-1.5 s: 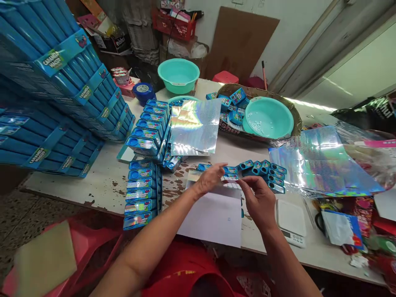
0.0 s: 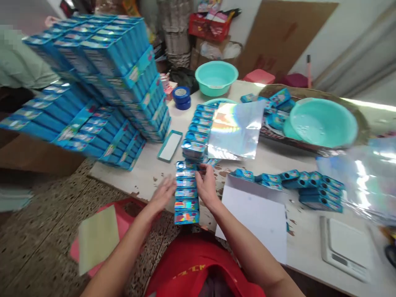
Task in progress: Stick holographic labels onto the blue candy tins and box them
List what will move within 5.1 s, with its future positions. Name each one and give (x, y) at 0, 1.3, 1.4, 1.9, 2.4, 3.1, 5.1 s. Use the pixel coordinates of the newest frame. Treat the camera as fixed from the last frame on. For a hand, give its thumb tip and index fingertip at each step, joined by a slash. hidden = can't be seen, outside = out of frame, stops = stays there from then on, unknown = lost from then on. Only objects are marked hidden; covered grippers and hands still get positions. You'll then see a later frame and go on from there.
tray of blue candy tins: (186, 193) (187, 194) (187, 194) (187, 194) (187, 194) (187, 194) (151, 191)
holographic label strip: hidden (291, 190) (291, 192) (204, 182) (179, 166) (172, 171) hidden
left hand: (177, 181)/(176, 177) (256, 177)/(258, 175) (260, 177)/(262, 174) (200, 182)/(201, 180) (171, 165)/(174, 164) (164, 167)/(166, 168) (137, 188)/(150, 182)
right hand: (202, 169)/(204, 165) (302, 187)/(305, 188) (302, 187)/(306, 189) (213, 180)/(215, 182) unknown

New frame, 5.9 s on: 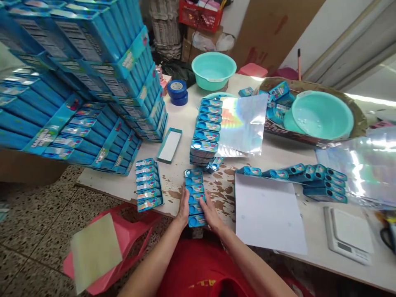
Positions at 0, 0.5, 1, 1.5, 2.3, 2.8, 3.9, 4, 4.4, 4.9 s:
holographic label strip: hidden hidden hidden hidden hidden (299, 192) (198, 224) (197, 224) (197, 224) hidden
left hand: (185, 187)/(188, 182) (188, 169)/(188, 169) (222, 180)/(217, 175) (245, 180)/(239, 178) (253, 178)/(250, 176) (257, 176)/(257, 172) (187, 225)/(189, 223) (185, 227)/(188, 224) (190, 231)/(187, 220) (251, 178)/(242, 170)
right hand: (198, 196)/(198, 186) (195, 203)/(201, 188) (262, 180)/(259, 170) (273, 187)/(272, 176) (259, 183)/(255, 175) (310, 195)/(308, 196) (200, 222)/(203, 223) (201, 222)/(206, 221) (208, 220)/(212, 216) (252, 182)/(260, 171)

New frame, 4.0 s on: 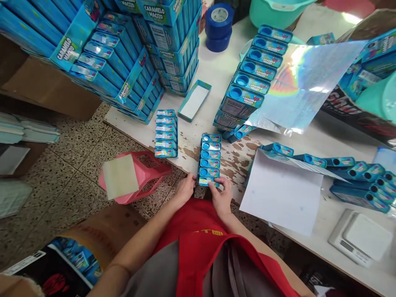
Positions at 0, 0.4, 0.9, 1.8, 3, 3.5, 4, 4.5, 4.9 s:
holographic label sheet with white backing: (283, 192) (283, 192) (281, 189) (280, 188) (281, 192) (280, 192) (280, 192) (280, 192) (274, 190)
holographic label strip: hidden hidden hidden hidden (307, 174) (209, 180) (206, 174) hidden hidden
left hand: (194, 180)/(196, 179) (199, 184)/(197, 176) (279, 155)/(271, 145) (274, 153)/(274, 150) (287, 150)/(288, 149) (203, 181)/(204, 183) (196, 171)/(198, 167) (240, 158)/(240, 151) (268, 150)/(265, 151)
right hand: (211, 180)/(215, 181) (218, 180)/(223, 179) (278, 160)/(294, 151) (283, 156)/(284, 148) (327, 179)/(328, 182) (216, 179)/(216, 181) (213, 170)/(222, 168) (296, 147)/(308, 137) (267, 160)/(276, 148)

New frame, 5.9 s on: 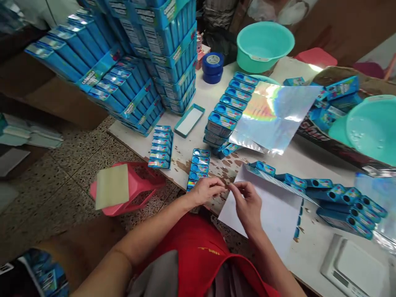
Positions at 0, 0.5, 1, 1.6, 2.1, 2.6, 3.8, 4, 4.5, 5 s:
holographic label sheet with white backing: (266, 210) (266, 210) (266, 210) (260, 208) (258, 211) (256, 211) (260, 210) (258, 210) (267, 209) (267, 209)
holographic label strip: (226, 186) (195, 176) (195, 177) hidden hidden hidden hidden hidden hidden hidden
holographic label strip: hidden hidden hidden hidden hidden hidden hidden (276, 177) (225, 182) (195, 167)
left hand: (225, 187)/(224, 191) (187, 173)/(190, 172) (191, 179)/(189, 175) (249, 168)/(248, 168) (250, 170)/(251, 170) (250, 169)/(252, 169) (250, 168)/(251, 168) (251, 167)/(253, 167) (223, 183)/(223, 186) (188, 165)/(192, 164)
right hand: (230, 183)/(231, 186) (199, 174)/(202, 177) (211, 172)/(213, 171) (253, 175)/(259, 166) (255, 178)/(254, 170) (253, 177)/(257, 168) (264, 174)/(262, 175) (284, 180)/(284, 181) (230, 181)/(231, 183) (200, 166)/(202, 169)

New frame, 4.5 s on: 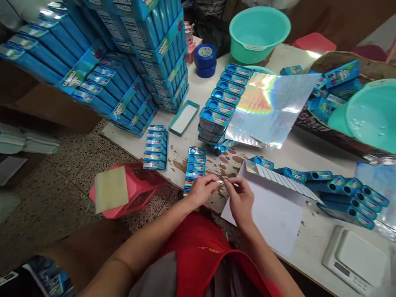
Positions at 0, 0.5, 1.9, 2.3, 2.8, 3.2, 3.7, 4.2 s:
holographic label strip: (221, 181) (191, 166) hidden hidden hidden hidden hidden hidden
holographic label strip: hidden hidden hidden hidden (267, 175) (221, 169) (192, 158) (193, 158)
left hand: (219, 182)/(219, 186) (184, 165)/(188, 164) (246, 162)/(248, 163) (246, 161)/(249, 163) (250, 158)/(252, 158) (216, 170)/(217, 173) (185, 157)/(187, 155) unknown
right hand: (226, 180)/(228, 182) (196, 165)/(198, 168) (254, 170)/(251, 164) (252, 169)/(252, 162) (278, 178)/(279, 180) (224, 168)/(225, 171) (197, 158)/(198, 159) (198, 158)/(204, 157)

